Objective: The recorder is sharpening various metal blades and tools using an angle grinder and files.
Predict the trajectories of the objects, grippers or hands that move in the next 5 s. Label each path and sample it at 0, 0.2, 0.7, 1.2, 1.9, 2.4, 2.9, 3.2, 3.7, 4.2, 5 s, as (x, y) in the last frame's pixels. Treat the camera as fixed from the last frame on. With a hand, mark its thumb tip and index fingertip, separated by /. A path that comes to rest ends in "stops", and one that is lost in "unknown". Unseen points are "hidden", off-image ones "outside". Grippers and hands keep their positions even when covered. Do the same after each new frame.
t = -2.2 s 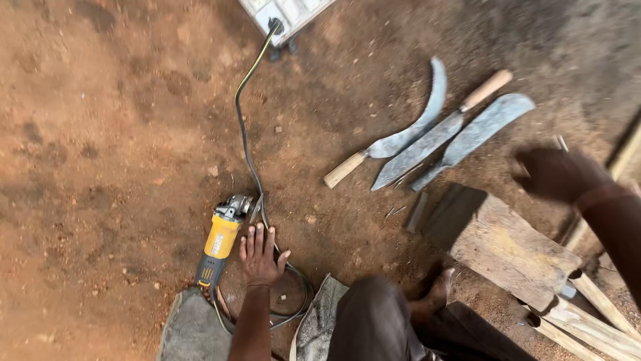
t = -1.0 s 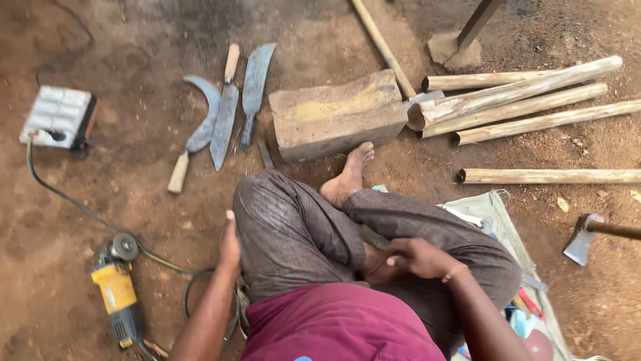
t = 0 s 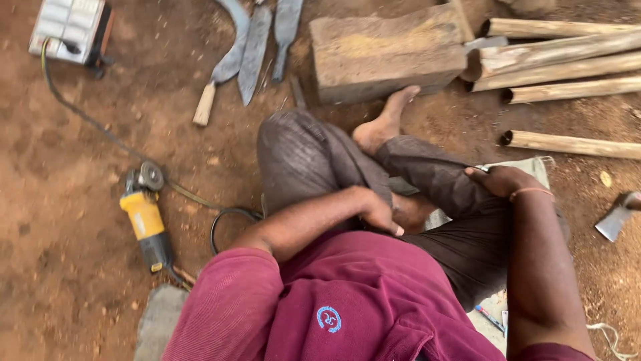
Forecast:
straight knife with wooden handle: (256, 42) (256, 42) (256, 42) (273, 3) (289, 15) (379, 62) (418, 24) (437, 75) (378, 70) (326, 17) outside
left hand: (404, 237)/(383, 227) (384, 181)/(382, 171) (270, 80)/(270, 79) (275, 60)/(257, 36) (254, 105)/(247, 72) (287, 108)/(300, 55) outside outside/(432, 18) outside/(369, 21) (377, 43)/(347, 31) (230, 83)/(210, 71)
right hand: (467, 170)/(487, 177) (455, 164)/(482, 170) (446, 155)/(461, 153) (312, 77)/(309, 61) outside (435, 53)/(431, 46) (390, 117)/(407, 111) (387, 147)/(389, 133) (362, 151)/(374, 139) (349, 110)/(351, 96) (292, 57)/(284, 63)

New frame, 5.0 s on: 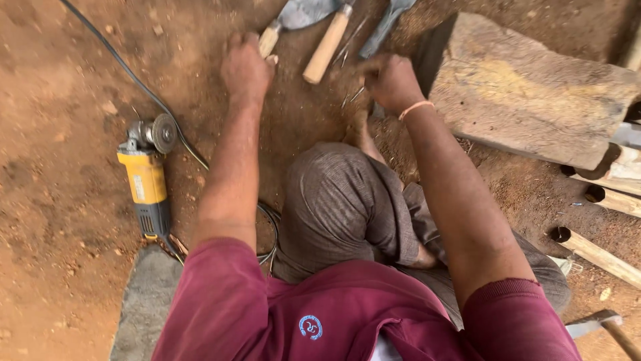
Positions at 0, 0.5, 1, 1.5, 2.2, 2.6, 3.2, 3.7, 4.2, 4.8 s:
curved sickle with wooden handle: (301, 14) (308, 25) (343, 26) (390, 44) (584, 195) (545, 154) outside outside (582, 283) (530, 239)
small metal nail: (357, 94) (372, 98) (387, 103) (402, 107) hidden hidden hidden (615, 250) (618, 269) (625, 302)
left hand: (271, 59)/(249, 33) (270, 89)/(254, 71) (304, 96)/(293, 88) (353, 96)/(338, 89) (494, 222)/(479, 201) (536, 206)/(524, 181) (593, 288)/(623, 204) outside (539, 277)/(543, 244) (512, 245)/(515, 209)
right hand: (371, 75)/(357, 75) (370, 107)/(367, 97) (374, 123)/(378, 117) (399, 107)/(395, 100) outside (542, 127)/(537, 119) (518, 160)/(500, 157) (618, 243)/(622, 243) outside (619, 291)/(637, 287)

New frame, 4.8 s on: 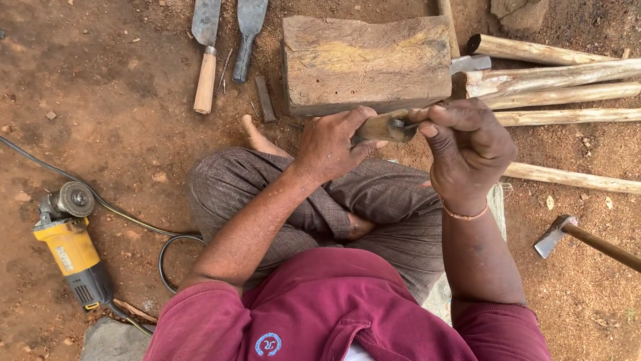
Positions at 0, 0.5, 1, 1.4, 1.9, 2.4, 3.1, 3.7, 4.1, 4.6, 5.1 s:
curved sickle with wooden handle: (381, 127) (385, 110) (394, 106) (316, 142) (288, 143) (349, 144) (370, 140) (371, 138) (369, 144) (369, 144) (372, 140)
short flat metal chisel: (264, 98) (264, 98) (264, 98) (264, 98) (266, 99) (257, 143) (569, 35) (511, 47) (455, 26) (442, 42) (538, 49)
small metal nail: (413, 124) (413, 97) (414, 86) (416, 78) (418, 65) (376, 46) (433, 41) (433, 38) (422, 47) (419, 52) (433, 46)
left hand: (386, 146)/(374, 114) (386, 130)/(371, 105) (415, 96)/(415, 79) (447, 87)/(445, 67) (412, 83)/(404, 88) (370, 57)/(368, 57) (426, 46)/(420, 51) (426, 47)/(421, 53) (424, 49)/(416, 48) (421, 53)/(416, 52) (425, 55)/(419, 58)
right hand: (425, 127)/(433, 116) (414, 100)/(427, 107) (416, 95)/(417, 95) (460, 151)/(455, 144) (281, 132)/(277, 108) (275, 146)/(274, 133) (541, 63)/(566, 26) (528, 51)/(566, 14) (466, 60)/(456, 0) (469, 63)/(452, 9) (556, 55)/(634, 20)

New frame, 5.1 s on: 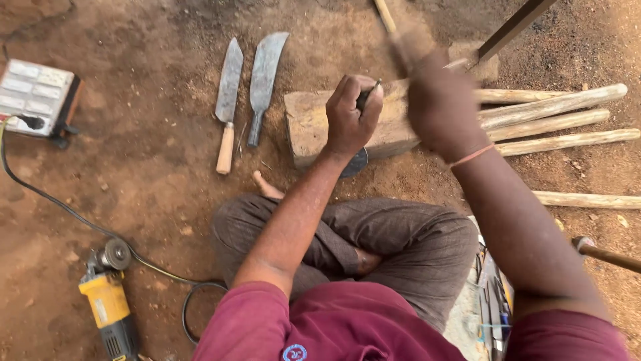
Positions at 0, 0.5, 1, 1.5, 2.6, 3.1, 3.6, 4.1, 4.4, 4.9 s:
curved sickle with wooden handle: (355, 161) (352, 160) (355, 166) (351, 163) (313, 139) (401, 113) (305, 162) (283, 140) (283, 114) (277, 112)
short flat metal chisel: (403, 52) (475, 16) (382, 86) (445, 28) (397, 179) (441, 111) (352, 113) (361, 161) (349, 157) (310, 153)
small metal nail: (377, 84) (377, 87) (375, 96) (374, 90) hidden (368, 273) hidden hidden hidden hidden
left hand: (373, 91)/(370, 95) (383, 101)/(369, 95) (386, 103)/(370, 93) (381, 107)/(366, 99) (277, 156)/(308, 130) (394, 222)/(393, 189) unknown
right hand: (435, 58)/(442, 22) (437, 58)/(437, 18) (406, 110)/(387, 68) (442, 66)/(433, 35) (393, 171)/(385, 180) (408, 118)/(410, 105) (330, 124)/(334, 117) (369, 169)/(361, 165) (355, 167)/(351, 162) (315, 163)/(313, 137)

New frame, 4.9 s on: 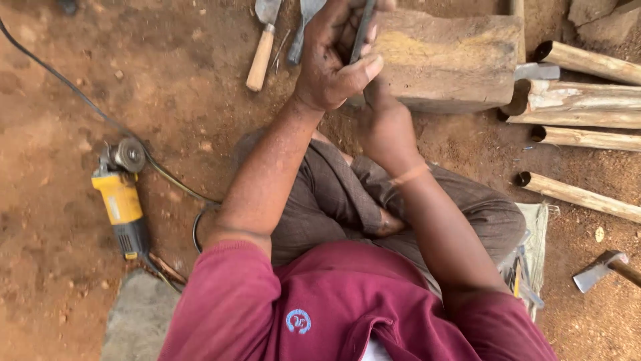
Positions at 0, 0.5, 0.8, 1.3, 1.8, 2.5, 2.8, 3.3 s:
curved sickle with wooden handle: (363, 32) (355, 33) (351, 32) (337, 29) (262, 22) outside (304, 9) (318, 29)
short flat metal chisel: (373, 92) (391, 46) (391, 70) (462, 136) (415, 137) (470, 141) (428, 152) (410, 140)
small metal nail: hidden hidden hidden (379, 120) (387, 105) (403, 138) hidden hidden
left hand: (374, 60)/(383, 2) (366, 62)/(368, 3) (366, 62)/outside (330, 1)/(345, 18) (319, 8)/outside (327, 3)/outside (356, 24)/(359, 30) (374, 43)/(376, 33)
right hand: (372, 105)/(381, 70) (372, 95)/(378, 51) (379, 105)/(394, 60) (440, 154)/(476, 130) (402, 133)/(408, 143) (448, 168)/(460, 137) (418, 167)/(419, 152) (384, 156)/(395, 145)

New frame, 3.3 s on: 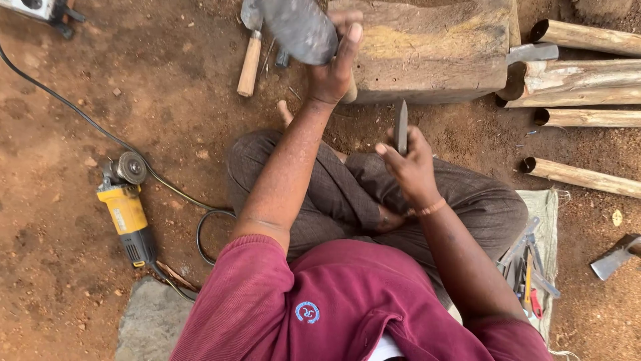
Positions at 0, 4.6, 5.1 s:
short flat metal chisel: (402, 128) (391, 72) (447, 28)
right hand: (378, 146)/(388, 136) (404, 87)/(406, 45) (421, 69)/(434, 32)

